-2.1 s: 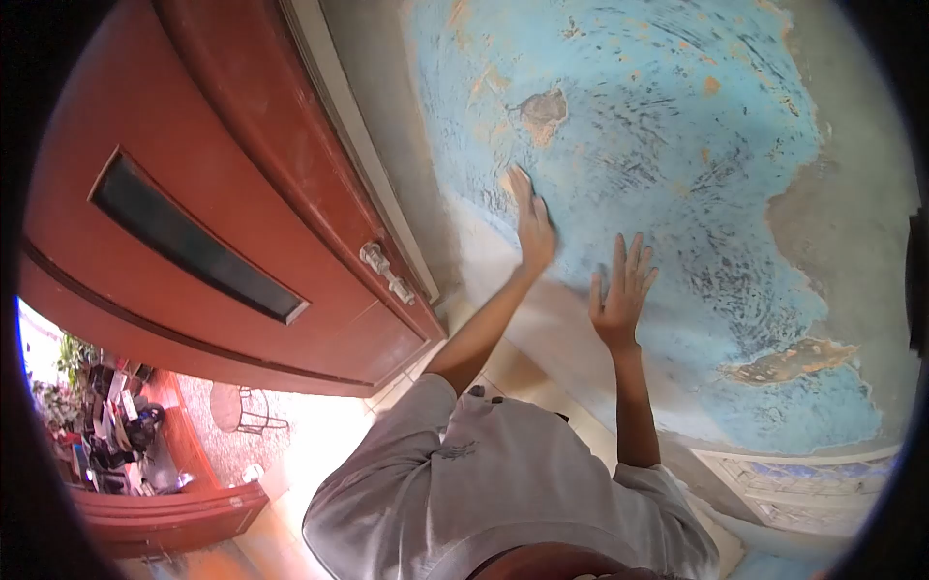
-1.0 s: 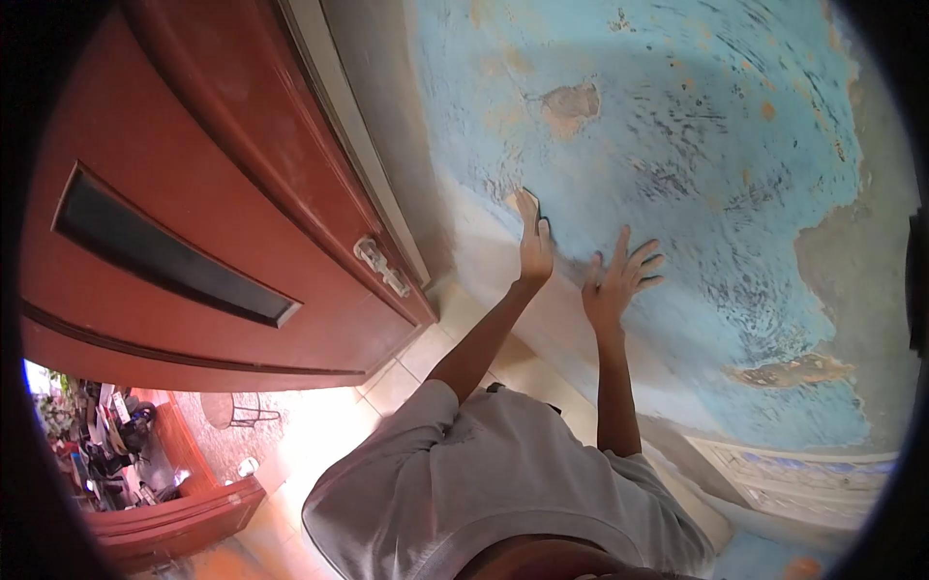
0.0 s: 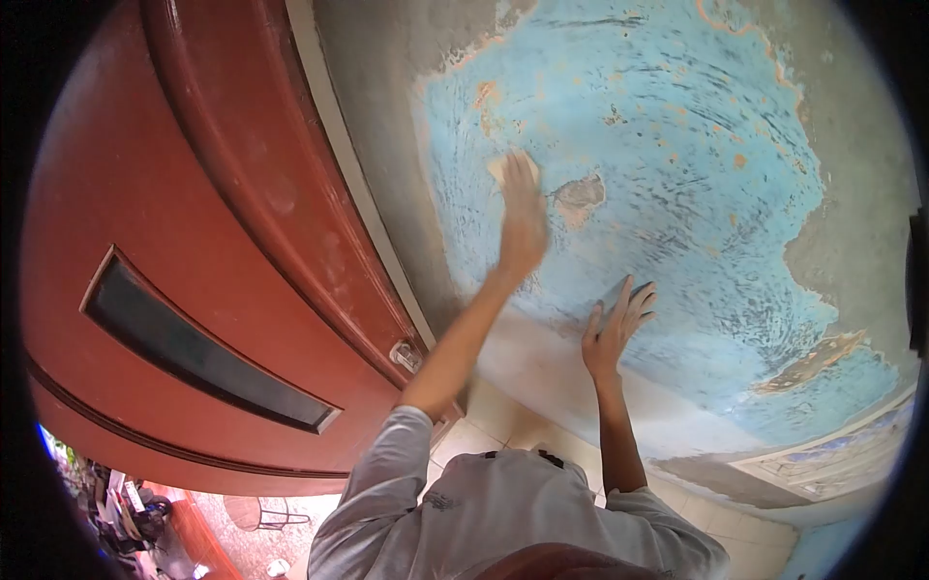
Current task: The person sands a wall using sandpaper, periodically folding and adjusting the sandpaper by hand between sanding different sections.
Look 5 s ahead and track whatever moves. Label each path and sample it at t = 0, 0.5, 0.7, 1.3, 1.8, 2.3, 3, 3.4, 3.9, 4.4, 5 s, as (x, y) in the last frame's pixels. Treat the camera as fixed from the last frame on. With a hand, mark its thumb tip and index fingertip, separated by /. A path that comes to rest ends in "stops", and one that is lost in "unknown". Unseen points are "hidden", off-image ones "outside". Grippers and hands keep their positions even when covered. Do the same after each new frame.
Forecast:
folded sandpaper sheet: (512, 171) (520, 180) (536, 158) (480, 79) (482, 100) (466, 74) (523, 180) (507, 178) (525, 281) (547, 315) (548, 318)
left hand: (541, 197)/(521, 159) (547, 211)/(528, 176) (547, 185)/(541, 147) (513, 114)/(491, 74) (520, 124)/(494, 86) (501, 96)/(475, 65) (555, 205)/(533, 174) (539, 188)/(510, 158) (540, 277)/(518, 266) (561, 316)/(551, 309) (555, 317)/(541, 310)
right hand: (600, 306)/(630, 279) (599, 307)/(628, 279) (606, 320)/(629, 286) (602, 315)/(628, 279) (604, 310)/(629, 275) (602, 309)/(627, 275) (627, 332)/(652, 297) (651, 349)/(676, 315) (697, 379)/(723, 349) (701, 392)/(727, 361) (673, 377)/(704, 347)

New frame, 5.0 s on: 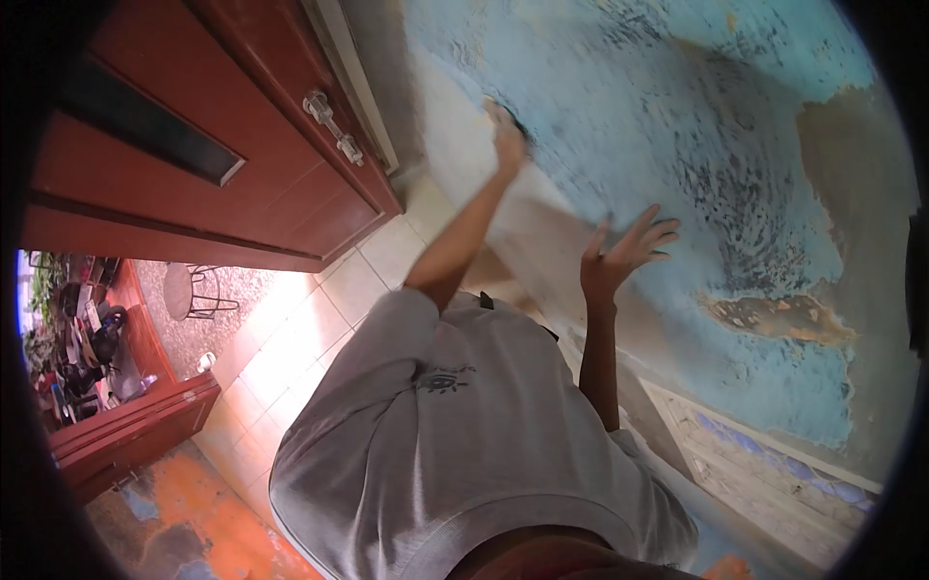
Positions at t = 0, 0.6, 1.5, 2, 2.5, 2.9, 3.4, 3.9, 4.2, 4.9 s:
folded sandpaper sheet: (495, 110) (532, 139) (526, 137) (547, 154) (588, 195) (598, 182) (611, 350) (545, 327) (557, 292) (782, 2)
left hand: (501, 109)/(492, 102) (549, 143)/(524, 125) (535, 134)/(518, 122) (552, 148)/(530, 133) (611, 212)/(590, 186) (626, 192)/(600, 165) (615, 347)/(614, 338) (551, 325)/(568, 304) (519, 234)/(537, 211) (483, 24)/outside
right hand: (605, 220)/(657, 208) (593, 202)/(652, 201) (600, 233)/(649, 218) (612, 263)/(657, 246) (628, 321)/(672, 312) (648, 374)/(690, 379) (628, 360)/(633, 339) (541, 337)/(545, 317) (558, 298)/(558, 281) unknown

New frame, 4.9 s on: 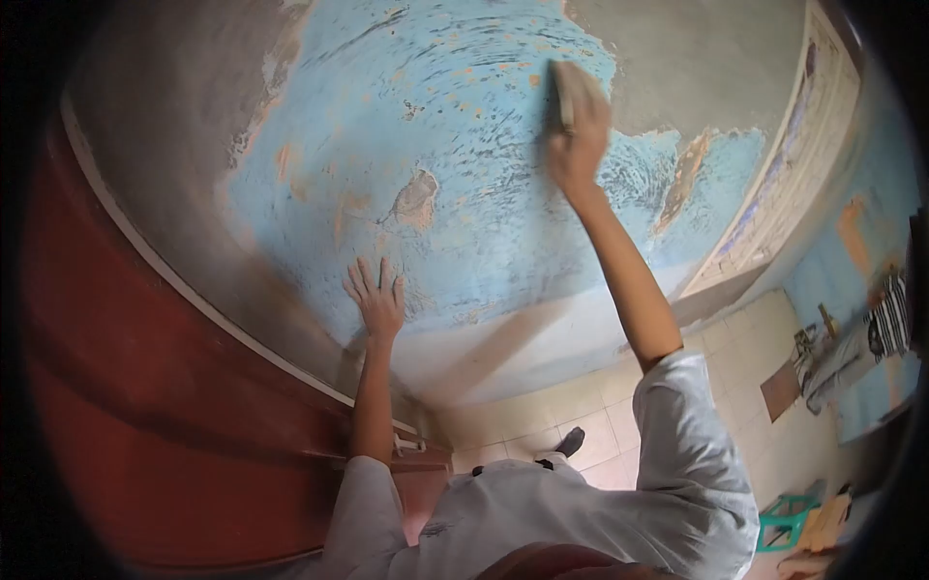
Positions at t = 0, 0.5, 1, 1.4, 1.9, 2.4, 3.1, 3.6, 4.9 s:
folded sandpaper sheet: (569, 94) (525, 71) (441, 111) (468, 108) (479, 100) (467, 88) (484, 82) (436, 121) (481, 206)
right hand: (558, 122)/(552, 74) (522, 96)/(509, 53) (464, 128)/(423, 100) (490, 123)/(459, 81) (493, 128)/(460, 81) (482, 121)/(444, 88) (473, 120)/(452, 83) (451, 134)/(421, 104) (493, 227)/(464, 210)

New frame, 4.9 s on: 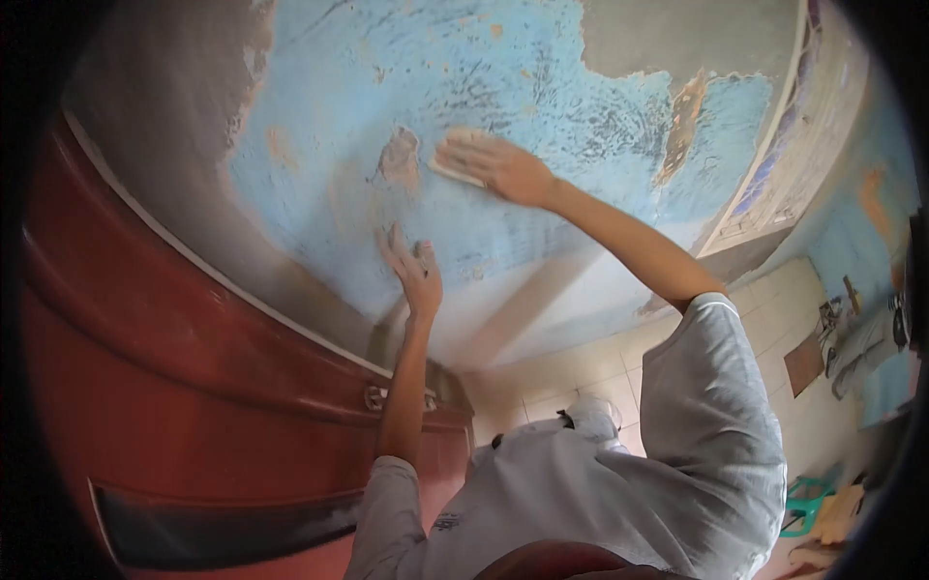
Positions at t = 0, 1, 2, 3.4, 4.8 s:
folded sandpaper sheet: (462, 157) (612, 322) (508, 266) (521, 24) outside
left hand: (428, 245)/(392, 225) (616, 320)/(605, 311) (515, 264)/(489, 274) (525, 36)/outside (420, 8)/outside
right hand: (476, 176)/(445, 161) (623, 317)/(619, 314) (609, 241)/(603, 234) (639, 165)/(644, 137) (622, 181)/(626, 143)

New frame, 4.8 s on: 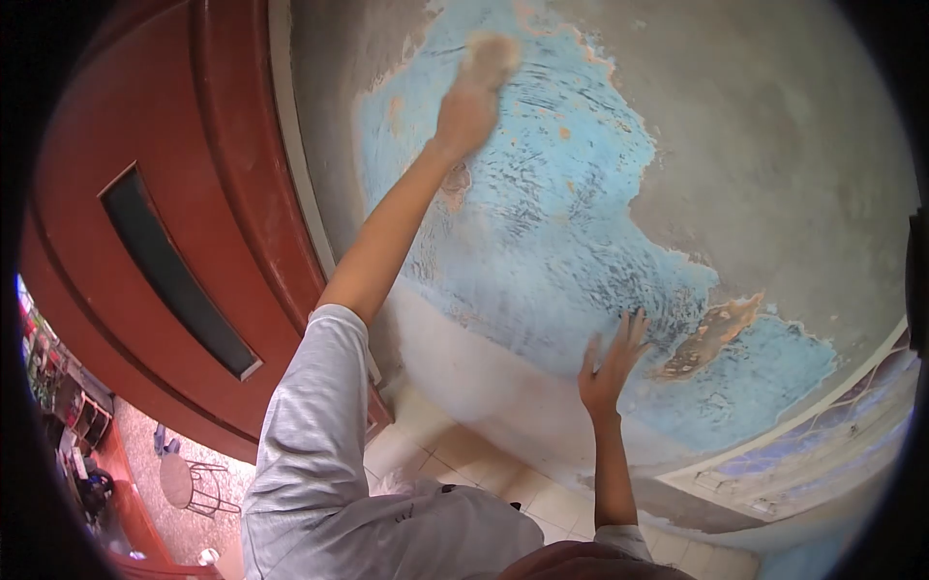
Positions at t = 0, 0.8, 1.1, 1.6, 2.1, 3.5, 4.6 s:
folded sandpaper sheet: (491, 58) (401, 396) (406, 365) (526, 141) (510, 166) (543, 162) (472, 221)
left hand: (511, 83)/(517, 47) (393, 379)/(404, 373) (379, 336)/(393, 317) (410, 225)/(406, 200) (414, 237)/(409, 209) (419, 240)/(411, 209) (424, 247)/(413, 212)
right hand: (598, 339)/(629, 311) (399, 397)/(404, 390) (402, 365)/(410, 355) (505, 162)/(496, 116) (519, 176)/(500, 139) (539, 172)/(520, 135) (481, 246)/(451, 201)

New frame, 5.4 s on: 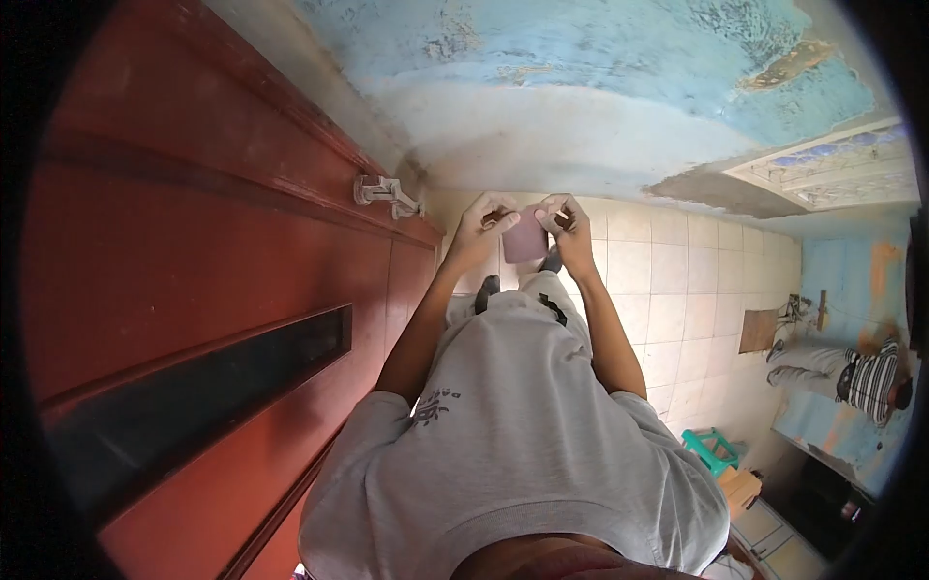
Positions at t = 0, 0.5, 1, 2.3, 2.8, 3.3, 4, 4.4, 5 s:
folded sandpaper sheet: (524, 233) (497, 207) (432, 82) outside outside outside (428, 53) (453, 76) (492, 74)
left hand: (515, 222)/(517, 207) (499, 207)/(496, 193) (436, 90)/(430, 80) outside outside outside (432, 40)/(414, 47) (459, 64)/(453, 66) (485, 68)/(479, 59)
right hand: (536, 214)/(538, 206) (526, 202)/(536, 205) (594, 133)/(599, 119) (624, 74)/(647, 39) (657, 95)/(669, 58) (667, 108)/(678, 70) (684, 100)/(697, 68) (671, 103)/(687, 68) (657, 103)/(673, 68)

